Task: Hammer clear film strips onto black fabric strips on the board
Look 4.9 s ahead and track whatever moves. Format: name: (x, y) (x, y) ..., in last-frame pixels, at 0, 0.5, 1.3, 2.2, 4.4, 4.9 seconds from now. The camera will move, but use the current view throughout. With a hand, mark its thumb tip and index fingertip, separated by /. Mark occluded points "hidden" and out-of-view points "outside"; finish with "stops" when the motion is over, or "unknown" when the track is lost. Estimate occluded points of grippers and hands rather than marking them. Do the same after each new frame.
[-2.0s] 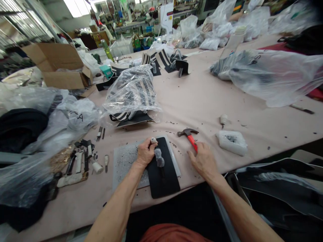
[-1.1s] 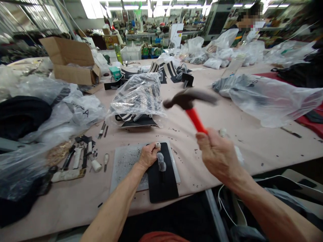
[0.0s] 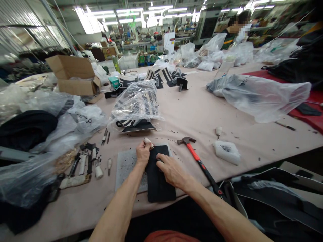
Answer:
white-wrapped punch tool: (148, 143) (123, 141) (155, 145) (160, 148) hidden hidden
black panel with film-wrapped handle: (160, 174) (163, 167) (165, 173) (166, 173) hidden hidden
left hand: (153, 143)/(153, 146) (127, 140)/(127, 141) (159, 145)/(158, 144) (160, 150)/(162, 149) unknown
right hand: (165, 169)/(158, 168) (169, 158)/(170, 158) (162, 164)/(162, 161) (173, 160)/(173, 157) unknown

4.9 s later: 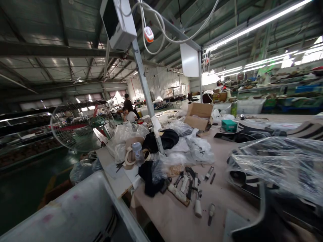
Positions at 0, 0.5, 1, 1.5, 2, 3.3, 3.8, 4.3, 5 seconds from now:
white-wrapped punch tool: hidden hidden (265, 229) (263, 224) (266, 225) outside outside outside outside
black panel with film-wrapped handle: (286, 195) (286, 195) (287, 195) outside outside outside outside outside outside

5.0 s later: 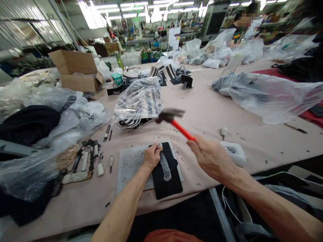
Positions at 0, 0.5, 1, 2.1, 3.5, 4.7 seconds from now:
red and black claw hammer: (193, 140) (196, 155) (200, 162) (200, 162) (200, 162) (190, 162)
white-wrapped punch tool: (159, 147) (159, 147) (160, 148) (149, 146) (159, 148) (160, 153)
black panel with film-wrapped handle: (166, 171) (166, 171) (167, 174) (167, 174) (168, 175) (168, 179)
left hand: (160, 148)/(162, 148) (160, 149)/(162, 148) (161, 150)/(162, 150) (153, 146)/(153, 147) (161, 150)/(161, 151) (161, 153)/(163, 154)
right hand: (190, 142)/(193, 148) (194, 154)/(197, 163) (170, 171)/(160, 172) (162, 158)/(163, 151) (172, 160)/(174, 153) (186, 156)/(191, 163)

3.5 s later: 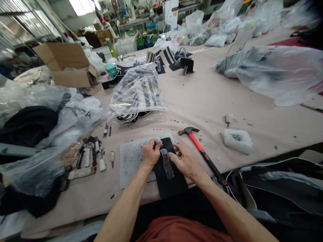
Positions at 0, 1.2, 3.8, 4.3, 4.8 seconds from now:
red and black claw hammer: (202, 152) (190, 154) (201, 153) stops
white-wrapped punch tool: (158, 141) (160, 146) (126, 140) stops
black panel with film-wrapped handle: hidden hidden hidden (125, 122) (143, 140)
left hand: (160, 144)/(161, 144) (161, 146)/(162, 147) (129, 139)/(129, 143) stops
right hand: (172, 153)/(174, 146) (185, 149)/(192, 155) (120, 200)/(117, 188) (133, 122)/(130, 123) (152, 126)/(153, 133)

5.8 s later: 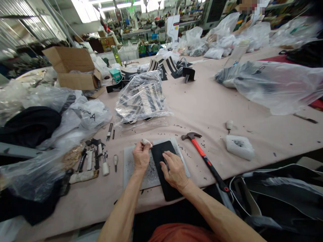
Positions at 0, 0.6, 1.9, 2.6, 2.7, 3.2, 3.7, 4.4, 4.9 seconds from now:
red and black claw hammer: (205, 158) (205, 158) (203, 141) (200, 152) (202, 152) (206, 157) stops
white-wrapped punch tool: (146, 143) (159, 143) (162, 145) (161, 145) (161, 146) (162, 147) (133, 142) (151, 139) (161, 138)
black panel with film-wrapped handle: (168, 169) (169, 168) (170, 171) (170, 171) (170, 171) (170, 172) (164, 159) (172, 166) (171, 165)
left hand: (149, 143)/(149, 144) (161, 143)/(161, 144) (163, 149)/(165, 147) (163, 149)/(165, 147) (163, 149)/(165, 147) (164, 148)/(164, 146) (137, 141)/(137, 142) (155, 140)/(155, 141) (164, 138)/(163, 139)
right hand: (163, 162)/(162, 155) (163, 160)/(163, 160) (198, 146)/(198, 153) (194, 154)/(198, 159) (199, 150)/(202, 159) (173, 168)/(163, 165) (176, 152)/(170, 143) (165, 158)/(170, 150) (164, 160)/(167, 153)

